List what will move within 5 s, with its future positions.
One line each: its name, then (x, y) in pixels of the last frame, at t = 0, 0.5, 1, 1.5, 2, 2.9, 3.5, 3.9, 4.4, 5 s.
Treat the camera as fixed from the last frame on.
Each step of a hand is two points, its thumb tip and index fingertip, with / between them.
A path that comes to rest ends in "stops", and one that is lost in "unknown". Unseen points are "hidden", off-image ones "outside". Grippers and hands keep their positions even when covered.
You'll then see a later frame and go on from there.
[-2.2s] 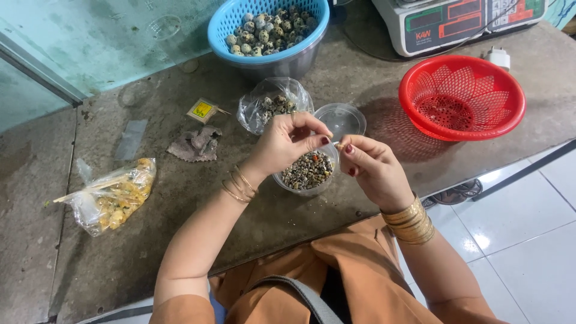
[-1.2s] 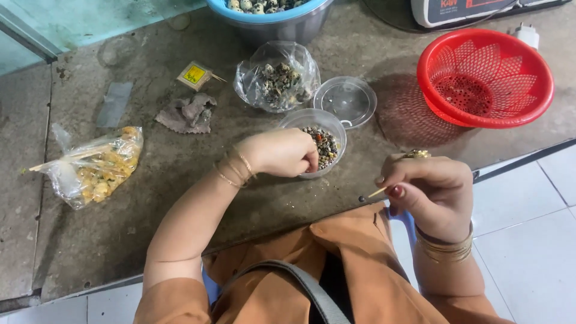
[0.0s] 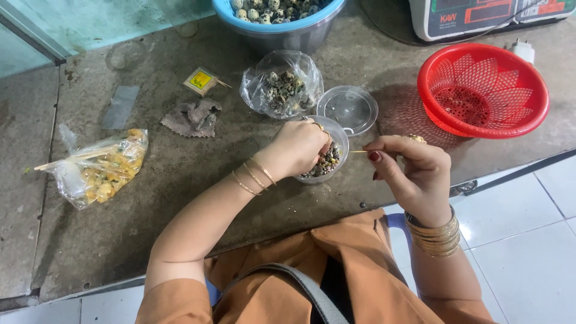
wooden toothpick: (358, 151) (355, 143) (342, 149) (343, 146) hidden hidden (302, 122) (356, 129) (355, 130) (359, 126)
tiny snail shell: hidden hidden hidden hidden hidden hidden (287, 120) (349, 128) (350, 129) (353, 125)
left hand: (316, 158)/(318, 154) (323, 155)/(321, 153) (324, 150)/(323, 150) (327, 152)/(331, 149) (197, 219)/(197, 216) (159, 244)/(158, 240) (280, 125)/(288, 114) (341, 127)/(351, 124) (345, 127)/(351, 128) (352, 122)/(354, 118)
right hand: (371, 155)/(367, 150) (368, 145)/(363, 140) (357, 149)/(351, 146) (356, 148)/(350, 146) (201, 184)/(200, 180) (155, 203)/(153, 204) (314, 128)/(307, 118) (369, 133)/(365, 127) (370, 137)/(365, 133) (373, 131)/(367, 126)

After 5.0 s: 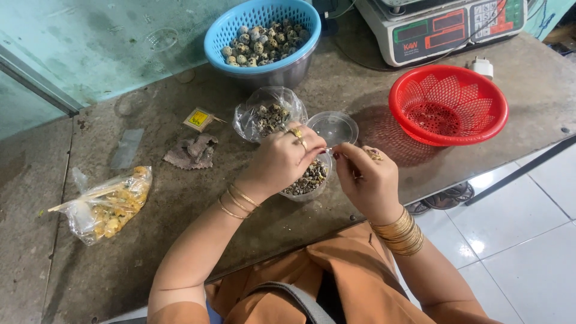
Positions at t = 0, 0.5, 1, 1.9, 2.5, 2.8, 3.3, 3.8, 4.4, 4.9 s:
wooden toothpick: (329, 149) (331, 147) (334, 160) (352, 200) (332, 178) (331, 158) (321, 152) (327, 147) stops
tiny snail shell: (324, 149) (326, 147) (314, 134) hidden hidden hidden hidden hidden hidden hidden
tiny snail shell: hidden hidden hidden hidden hidden (312, 161) (314, 149) (321, 148) (325, 146) (323, 144)
left hand: (323, 146)/(325, 143) (325, 146)/(327, 144) (311, 132)/(313, 132) (299, 164)/(304, 165) (302, 170)/(302, 166) (308, 161)/(313, 162) (314, 151)/(323, 141) (322, 149)/(323, 143) (324, 145)/(326, 143) (326, 143)/(327, 138)
right hand: (342, 153)/(336, 149) (338, 147)/(331, 146) (340, 168)/(333, 173) (361, 194)/(358, 195) (343, 177)/(340, 174) (341, 162)/(336, 157) (335, 154)/(328, 151) (342, 150)/(335, 149) stops

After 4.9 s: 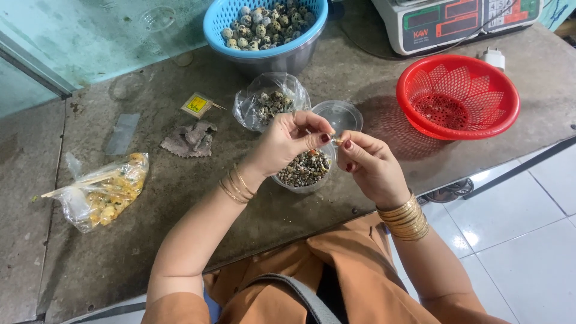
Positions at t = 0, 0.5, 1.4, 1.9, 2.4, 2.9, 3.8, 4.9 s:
wooden toothpick: (337, 140) (339, 151) (343, 176) (340, 158) (330, 145) (332, 142) (338, 136) hidden
tiny snail shell: hidden hidden hidden hidden (316, 144) (324, 143) (334, 136) hidden
left hand: (333, 135)/(334, 130) (258, 113)/(261, 115) (307, 157)/(308, 159) (308, 159)/(308, 161) (312, 146)/(316, 147) (319, 144)/(325, 143) (331, 137)/(335, 133) (256, 114)/(267, 110)
right hand: (346, 141)/(340, 140) outside (356, 174)/(353, 171) (348, 160)/(347, 155) (347, 150)/(340, 141) (344, 145)/(339, 143) (343, 138)/(337, 136) (435, 286)/(402, 312)

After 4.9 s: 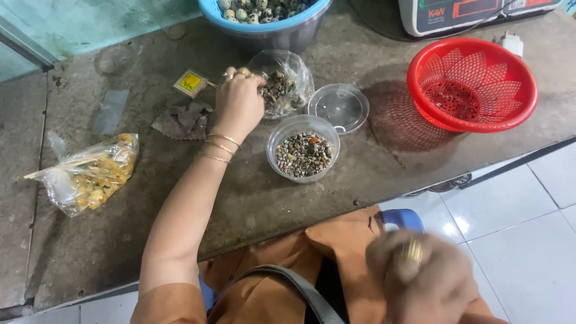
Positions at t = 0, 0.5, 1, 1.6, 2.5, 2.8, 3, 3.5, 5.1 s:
wooden toothpick: hidden (351, 167) (344, 136) (339, 128) (342, 127) (347, 121) (347, 123) (349, 122) (353, 123)
tiny snail shell: hidden hidden hidden (331, 127) (337, 127) (345, 121) (347, 123) (343, 121) (351, 124)
left hand: (255, 94)/(266, 90) (306, 140)/(305, 145) (314, 142)/(310, 144) (330, 127)/(332, 126) (335, 121)/(338, 123) (342, 121)/(343, 120) (348, 123)/(347, 119) (345, 121)/(344, 116) (352, 125)/(350, 118)
right hand: (456, 297)/(409, 314) (363, 166)/(361, 163) (355, 142)/(351, 134) (357, 132)/(349, 130) (357, 130)/(351, 127) (353, 125)/(347, 123) (352, 127)/(346, 125) (358, 124)/(355, 120) (356, 127)/(350, 125)

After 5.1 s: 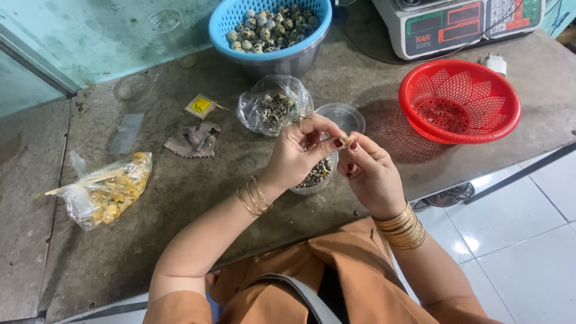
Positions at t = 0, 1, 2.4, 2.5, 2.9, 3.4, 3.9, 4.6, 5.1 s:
wooden toothpick: (347, 140) hidden (339, 150) (339, 148) (338, 145) (333, 148) (335, 147) (343, 140) (344, 142)
tiny snail shell: hidden hidden hidden hidden hidden (325, 149) (329, 148) (336, 140) (337, 143)
left hand: (345, 141)/(343, 134) (266, 115)/(274, 111) (302, 156)/(302, 160) (301, 159)/(302, 161) (311, 160)/(310, 160) (322, 149)/(322, 147) (326, 147)/(326, 146) (336, 141)/(338, 137) (337, 142)/(338, 141)
right hand: (350, 143)/(345, 141) (398, 239)/(379, 271) (349, 154)/(344, 145) (350, 153)/(344, 144) (353, 151)/(346, 143) (350, 150)/(343, 146) (349, 149)/(343, 145) (352, 142)/(347, 141) (354, 144)/(350, 142)

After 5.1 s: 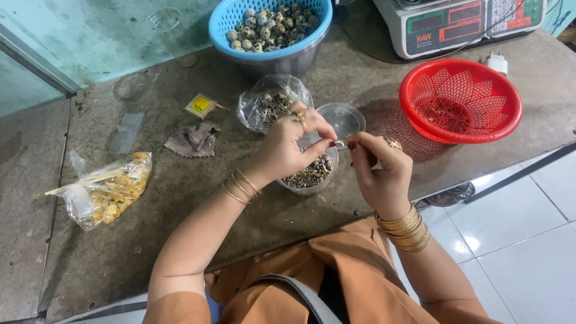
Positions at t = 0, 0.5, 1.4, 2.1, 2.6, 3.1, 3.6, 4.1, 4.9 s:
wooden toothpick: (342, 140) (342, 138) (345, 140) (347, 141) (348, 142) (358, 157) (376, 158) (368, 155) (358, 164)
tiny snail shell: (335, 141) (338, 139) (338, 140) (341, 141) (343, 141) (345, 159) hidden hidden hidden
left hand: (334, 141)/(335, 139) (337, 140)/(340, 138) (335, 140)/(337, 138) (336, 142)/(341, 139) (340, 142)/(341, 139) (344, 162)/(348, 159) (266, 305)/outside (288, 301)/(309, 304) (348, 170)/(348, 160)
right hand: (352, 142)/(348, 141) (349, 141)/(344, 138) (356, 142)/(353, 140) (353, 141)/(347, 143) (352, 142)/(346, 141) (370, 156)/(365, 154) (387, 156)/(381, 157) (379, 155)/(375, 155) (372, 166)/(369, 168)

